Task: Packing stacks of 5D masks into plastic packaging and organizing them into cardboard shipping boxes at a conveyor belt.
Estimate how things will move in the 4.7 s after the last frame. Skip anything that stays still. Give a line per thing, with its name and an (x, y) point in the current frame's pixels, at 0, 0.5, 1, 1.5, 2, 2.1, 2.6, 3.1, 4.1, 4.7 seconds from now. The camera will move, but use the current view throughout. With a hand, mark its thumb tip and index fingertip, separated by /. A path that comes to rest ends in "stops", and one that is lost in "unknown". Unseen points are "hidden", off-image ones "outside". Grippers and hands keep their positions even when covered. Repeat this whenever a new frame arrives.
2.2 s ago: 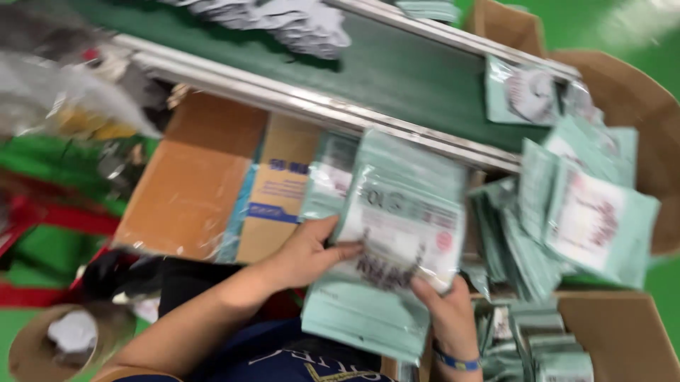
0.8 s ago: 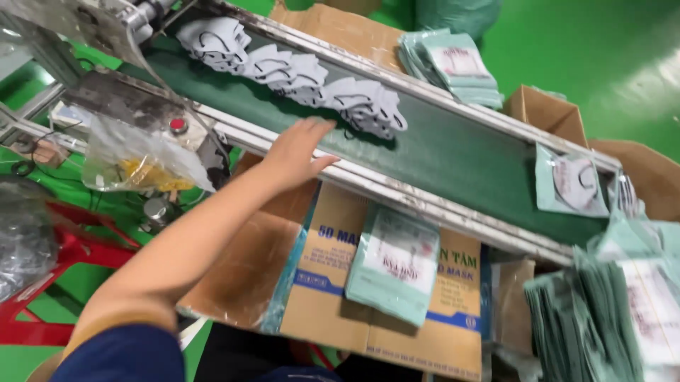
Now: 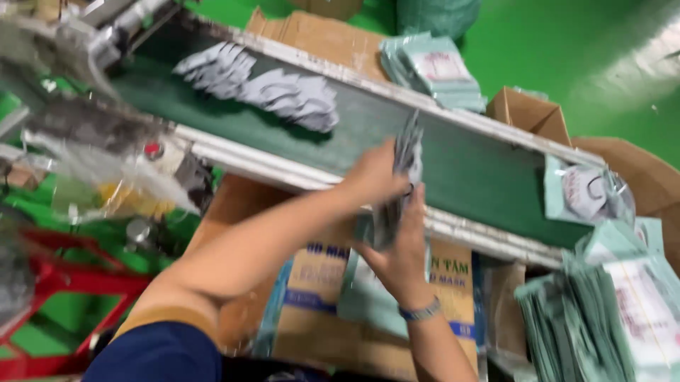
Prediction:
stack of grey masks: (402, 175) (315, 290) (268, 317) (286, 328) (315, 360) outside outside (377, 317) outside (558, 270)
green plastic mask pouch: hidden hidden hidden (412, 305) (412, 305) (407, 303) (424, 323) (421, 358) outside (557, 253)
left hand: (404, 176)/(397, 154) (310, 315)/(314, 268) (276, 323)/(273, 275) (273, 358)/(283, 308) (282, 359)/(312, 322) (323, 378)/(349, 361) (354, 376)/(365, 362) (360, 314)/(364, 301) (382, 381)/(377, 376) (506, 201)/(494, 181)
right hand: (369, 241)/(410, 201) (348, 315)/(350, 273) (282, 316)/(291, 290) (289, 355)/(287, 331) (389, 335)/(379, 316) (387, 329)/(383, 313) (391, 317)/(381, 302) (371, 323)/(381, 292) (408, 370)/(405, 364) (610, 368)/(644, 353)

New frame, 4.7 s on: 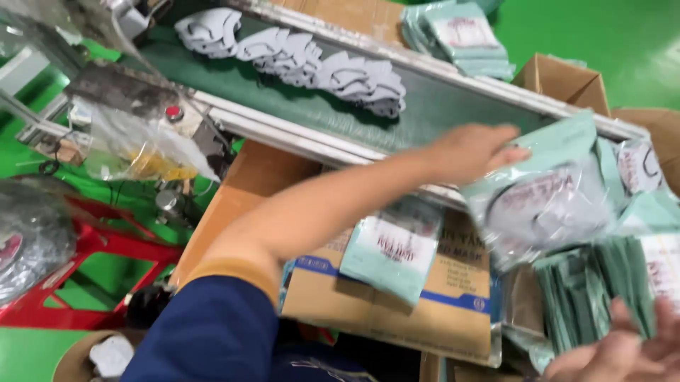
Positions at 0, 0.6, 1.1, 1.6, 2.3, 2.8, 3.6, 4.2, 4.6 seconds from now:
stack of grey masks: (542, 207) (605, 199) stops
green plastic mask pouch: (542, 191) (589, 192) stops
stack of grey masks: (361, 85) (408, 97) (305, 251) (275, 269) (321, 260) (313, 314) (366, 332) (372, 271) (347, 342)
green plastic mask pouch: (391, 246) (391, 246) (391, 246) (391, 246) (391, 246) (391, 246) (376, 264) (396, 285) (336, 338)
left hand: (507, 159)/(497, 142) (394, 106)/(399, 97) (303, 274)/(320, 226) (282, 288)/(283, 237) (265, 315)/(281, 242) (293, 305)/(319, 279) (336, 308)/(358, 302) (354, 273)/(365, 265) (359, 359)/(368, 345)
right hand: (600, 320)/(636, 306) (420, 260)/(440, 238) (321, 266)/(338, 235) (289, 284)/(300, 246) (305, 288)/(312, 263) (385, 289)/(388, 273) (399, 279)/(386, 269) (344, 296)/(356, 265) (336, 349)/(341, 308)

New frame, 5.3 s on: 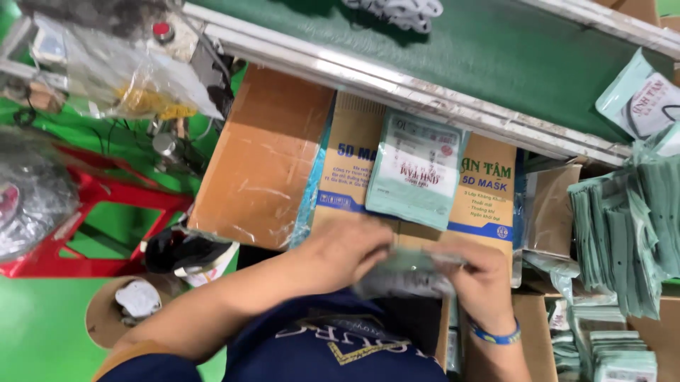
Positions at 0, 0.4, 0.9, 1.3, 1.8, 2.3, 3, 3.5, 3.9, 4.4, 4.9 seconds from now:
stack of grey masks: (404, 283) (591, 140) (591, 114) stops
green plastic mask pouch: (404, 276) (591, 124) (582, 106) stops
stack of grey masks: (398, 11) (398, 11) (382, 0) (437, 105) (304, 185) (307, 214) (273, 197) (377, 270) (375, 218) (400, 207) (393, 272)
green plastic mask pouch: (416, 170) (416, 170) (416, 170) (416, 170) (416, 170) (416, 170) (416, 170) (413, 168) (417, 215) (392, 211) (392, 262)
left hand: (384, 259)/(385, 248) (551, 72)/(543, 54) (376, 11)/(378, 6) (428, 141)/(425, 106) (322, 204)/(330, 159) (308, 222)/(305, 180) (284, 224)/(295, 196) (381, 270)/(386, 253) (362, 210)/(386, 195) (382, 226)/(396, 210) (384, 255)/(386, 224)
right hand: (435, 264)/(426, 253) (622, 298)/(630, 277) (511, 236)/(509, 230) (402, 158)/(439, 117) (339, 235)/(357, 141) (317, 210)/(314, 188) (422, 219)/(418, 203) (405, 205)/(404, 190) (429, 202)/(415, 192) (374, 245)/(377, 224) (408, 251)/(404, 244)

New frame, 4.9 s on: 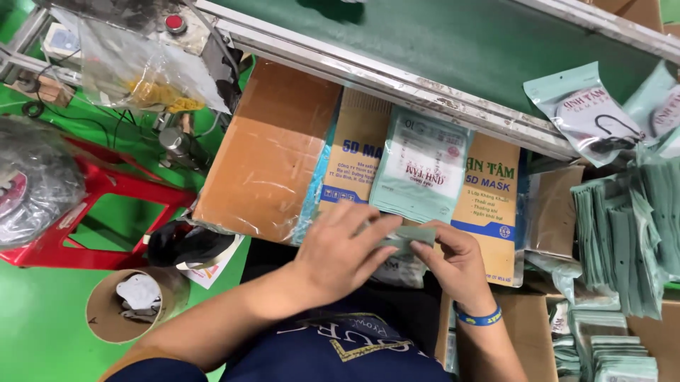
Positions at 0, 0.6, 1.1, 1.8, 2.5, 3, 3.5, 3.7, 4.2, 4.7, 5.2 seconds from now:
stack of grey masks: (591, 119) (591, 119) (591, 119) (602, 139) (622, 102) stops
green plastic mask pouch: (582, 111) (582, 111) (582, 111) (600, 131) (618, 97) stops
stack of grey masks: (402, 267) (421, 261) (437, 252) (566, 51) stops
green plastic mask pouch: (404, 255) (429, 251) (444, 242) (551, 55) stops
stack of grey masks: outside outside outside outside (367, 14) (423, 29) (351, 181) (318, 184) (317, 210) (328, 243) (383, 258)
left hand: (393, 252)/(395, 221) (399, 241)/(395, 234) (421, 237)/(422, 224) (512, 10)/outside (376, 34)/(386, 23) (412, 35)/(409, 11) (338, 208)/(348, 129) (317, 208)/(328, 180) (316, 224)/(314, 185) (315, 246)/(326, 219) (376, 251)/(397, 217)
right hand: (415, 250)/(410, 243) (453, 251)/(450, 241) (459, 245)/(454, 233) (568, 152)/(587, 146) (655, 124)/(644, 113) (459, 190)/(507, 115) (373, 199)/(374, 172) (347, 227)/(360, 153) (322, 226)/(326, 185) (346, 247)/(346, 229) (413, 207)/(415, 195)

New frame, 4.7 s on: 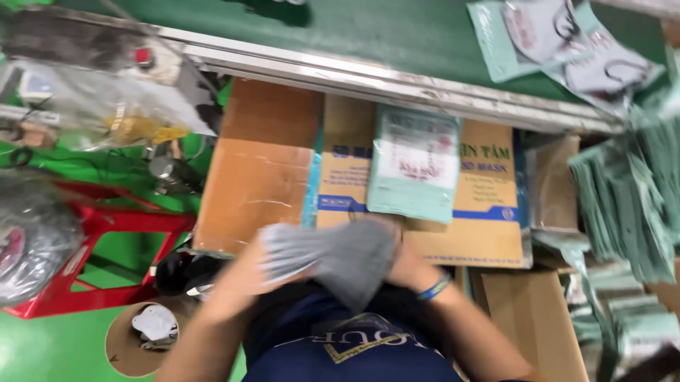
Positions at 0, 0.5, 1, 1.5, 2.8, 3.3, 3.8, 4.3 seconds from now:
stack of grey masks: (331, 258) (389, 265) (403, 263) (396, 177) (415, 282) (431, 241) (564, 82) (564, 82)
green plastic mask pouch: (414, 162) (408, 162) (419, 169) (439, 183) (414, 270) (431, 231) (554, 79) (554, 79)
left hand: (320, 262)/(327, 234) (382, 256)/(399, 219) (387, 251)/(399, 224) (384, 185)/(379, 176) (383, 250)/(377, 244) (412, 226)/(398, 215) (411, 35)/outside (386, 20)/outside
right hand: (351, 257)/(349, 238) (413, 207)/(414, 195) (423, 190)/(404, 180) (378, 207)/(392, 167) (447, 245)/(441, 234) (457, 224)/(455, 218) (558, 236)/(551, 227) (479, 197)/(480, 189)

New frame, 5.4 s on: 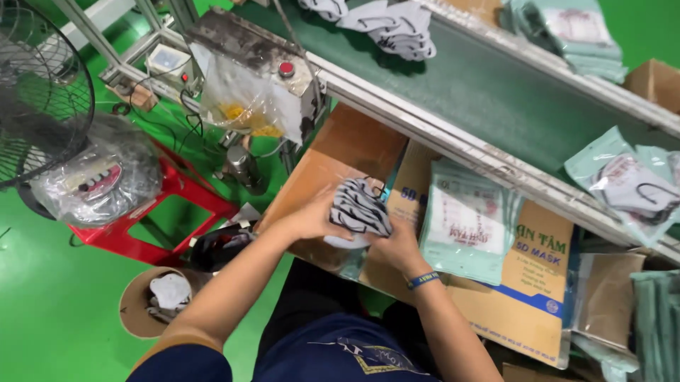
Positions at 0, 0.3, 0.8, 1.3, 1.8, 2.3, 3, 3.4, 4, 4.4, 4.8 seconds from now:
stack of grey masks: (358, 212) (365, 229) (401, 235) (347, 184) (399, 324) (409, 313) (446, 258) (434, 339) (423, 325) (491, 286) (603, 155)
green plastic mask pouch: (465, 223) (465, 223) (465, 223) (465, 223) (448, 220) (447, 225) (451, 259) (434, 330) (429, 314) (496, 272) (591, 152)
left hand: (351, 239)/(358, 184) (357, 251)/(364, 208) (369, 256)/(380, 199) (347, 204)/(357, 188) (391, 310)/(397, 299) (391, 292)/(411, 274) (421, 259)/(432, 250) (432, 332)/(439, 328) (435, 287)/(441, 277) (496, 232)/(491, 225) (389, 71)/(424, 31)
right hand: (366, 241)/(372, 217) (364, 253)/(379, 211) (380, 251)/(379, 237) (473, 276)/(469, 258) (437, 270)/(442, 255) (441, 243)/(433, 234) (404, 279)/(414, 243) (425, 309)/(430, 274) (460, 292)/(459, 284) (569, 315)/(565, 307) (565, 307)/(563, 301)

